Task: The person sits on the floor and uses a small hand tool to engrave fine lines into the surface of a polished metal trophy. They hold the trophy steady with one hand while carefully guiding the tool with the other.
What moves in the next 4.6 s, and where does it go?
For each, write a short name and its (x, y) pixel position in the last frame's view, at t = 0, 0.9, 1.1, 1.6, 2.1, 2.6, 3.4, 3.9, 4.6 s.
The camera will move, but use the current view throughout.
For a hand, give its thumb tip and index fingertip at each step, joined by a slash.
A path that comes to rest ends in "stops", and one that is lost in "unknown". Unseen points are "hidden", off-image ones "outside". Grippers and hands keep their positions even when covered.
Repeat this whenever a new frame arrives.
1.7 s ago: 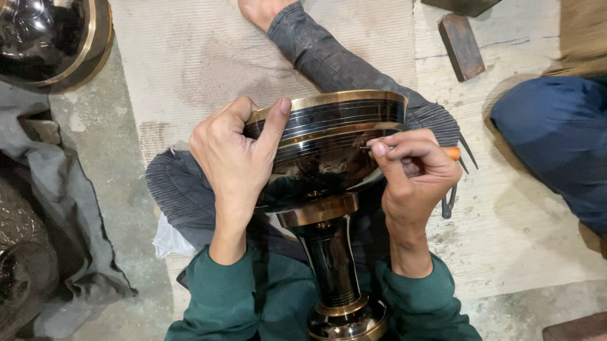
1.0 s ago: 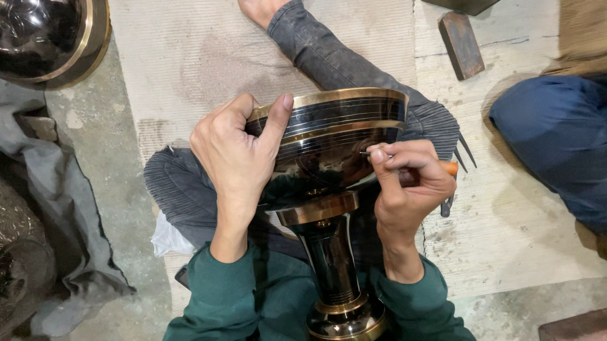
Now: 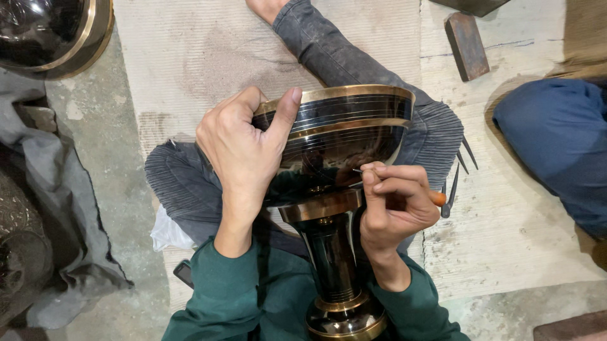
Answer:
black and brass trophy: (321, 182) (316, 184) (316, 185) (318, 195) (326, 187) (316, 191) (303, 201) (295, 198) (292, 198)
orange-handled engraving tool: (404, 187) (392, 196) (386, 200) (450, 203) (436, 224) (449, 228) (458, 203) (399, 170) (399, 180)
left hand: (297, 89)/(251, 129) (301, 88)/(253, 129) (301, 87)/(255, 128) (289, 90)/(250, 127) (295, 63)/(252, 104) (262, 65)/(237, 108) (282, 69)/(257, 111) (293, 72)/(269, 109) (296, 76)/(265, 118)
right hand: (368, 169)/(374, 186) (353, 178)/(360, 195) (347, 180)/(352, 197) (419, 204)/(421, 203) (401, 217)/(404, 218) (416, 217)/(421, 218) (412, 195)/(425, 186) (348, 153)/(358, 148) (353, 154)/(360, 166)

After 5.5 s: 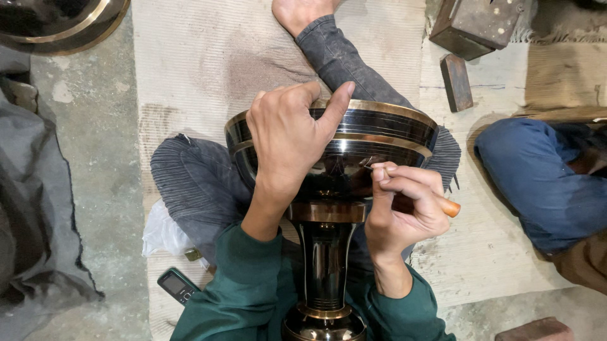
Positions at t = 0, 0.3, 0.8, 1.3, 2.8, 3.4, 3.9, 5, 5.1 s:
black and brass trophy: (327, 192) (326, 193) (325, 194) (332, 195) (343, 192) (343, 192) (342, 194) stops
orange-handled engraving tool: (417, 190) (409, 195) (397, 198) (435, 154) (436, 146) (436, 151) (435, 153) (435, 147) (436, 147)
left hand: (353, 85)/(309, 122) (352, 84)/(308, 120) (350, 83)/(309, 119) (352, 86)/(314, 117) (356, 81)/(319, 114) (354, 82)/(317, 116) (355, 84)/(316, 117) (358, 85)/(324, 112) (356, 85)/(322, 114)
right hand: (377, 167)/(381, 181) (371, 172)/(373, 185) (360, 177)/(361, 190) (391, 152)/(398, 156) (391, 150)/(398, 161) (402, 158)/(406, 171) (405, 166)/(408, 176) (391, 148)/(401, 156) (390, 148)/(401, 157)

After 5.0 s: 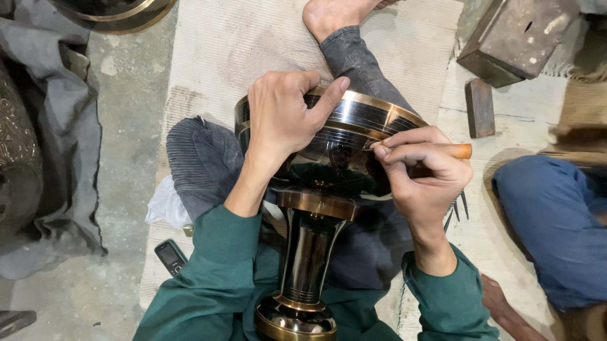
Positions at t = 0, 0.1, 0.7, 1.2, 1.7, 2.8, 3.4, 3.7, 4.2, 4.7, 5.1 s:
orange-handled engraving tool: (424, 151) (424, 151) (425, 150) (424, 150) (427, 152) (427, 156) (413, 175) (412, 181) (406, 187) (400, 193) (396, 194)
left hand: (348, 78)/(318, 104) (347, 78)/(316, 106) (348, 78)/(316, 105) (346, 78)/(309, 108) (347, 77)/(311, 108) (347, 80)/(306, 108) (354, 92)/(305, 110) (357, 97)/(307, 113) (357, 97)/(307, 113) (358, 96)/(309, 112) (357, 96)/(316, 107)
right hand: (379, 146)/(387, 155) (378, 146)/(386, 157) (383, 148)/(387, 159) (382, 151)/(386, 162) (388, 154)/(389, 163) (396, 167)/(395, 176) (371, 153)/(380, 152) (372, 157)/(381, 160) (372, 160)/(375, 168) (366, 164)/(366, 174) (364, 165)/(365, 177)

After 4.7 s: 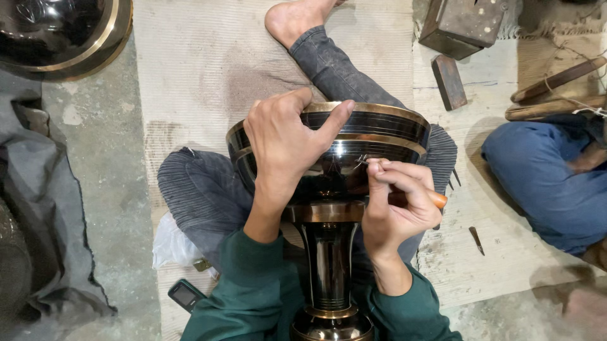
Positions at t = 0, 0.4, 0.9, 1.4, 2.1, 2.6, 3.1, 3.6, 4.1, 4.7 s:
orange-handled engraving tool: (409, 185) (406, 186) (406, 190) (398, 194) (392, 196) (447, 201) (412, 227) (359, 249) (420, 180) (400, 154)
left hand: (352, 102)/(305, 124) (352, 102)/(312, 118) (356, 103)/(317, 112) (355, 103)/(315, 113) (353, 103)/(309, 123) (337, 98)/(297, 119) (236, 113)/(234, 127) (294, 102)/(270, 119) (322, 98)/(289, 113) (324, 101)/(287, 123)
right hand: (370, 163)/(374, 173) (368, 164)/(373, 176) (368, 168)/(372, 179) (363, 172)/(364, 182) (355, 172)/(357, 183) (417, 198)/(425, 197) (383, 228)/(384, 216) (339, 258)/(331, 252) (379, 194)/(384, 179) (354, 153)/(360, 154)

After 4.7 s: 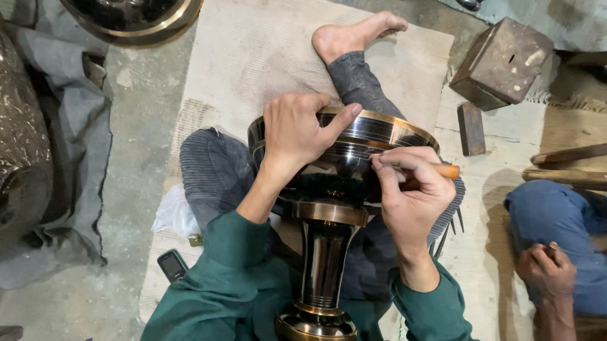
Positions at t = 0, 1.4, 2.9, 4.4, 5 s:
black and brass trophy: (335, 194) (334, 194) (343, 192) stops
orange-handled engraving tool: (419, 166) (423, 171) (423, 185) (455, 186) (436, 188)
left hand: (361, 106)/(323, 121) (364, 107)/(326, 120) (360, 104)/(316, 124) (349, 98)/(298, 121) (342, 103)/(293, 124)
right hand: (377, 158)/(383, 159) (377, 167)/(383, 177) (383, 183)/(386, 192) (421, 171)/(430, 176) (404, 170)/(412, 177)

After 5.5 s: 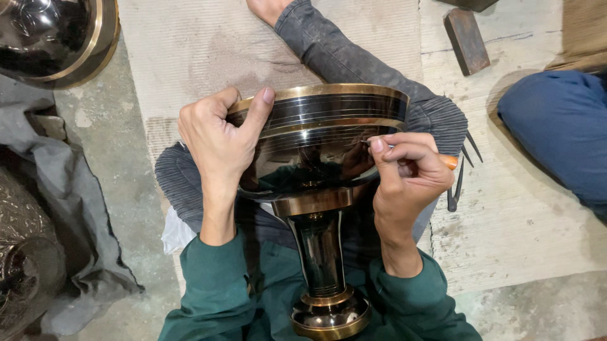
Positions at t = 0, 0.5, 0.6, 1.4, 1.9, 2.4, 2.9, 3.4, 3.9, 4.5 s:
orange-handled engraving tool: (415, 154) (410, 164) (410, 166) (400, 184) (394, 191) (388, 195) (380, 202) (392, 175) (392, 157) (388, 165)
right hand: (374, 138)/(384, 158) (371, 149)/(381, 167) (370, 151)/(381, 169) (363, 164)/(369, 185) (357, 170)/(364, 191) (350, 174)/(355, 194) (342, 180)/(346, 199) (350, 158)/(353, 164) (346, 141)/(353, 153) (343, 147)/(351, 163)

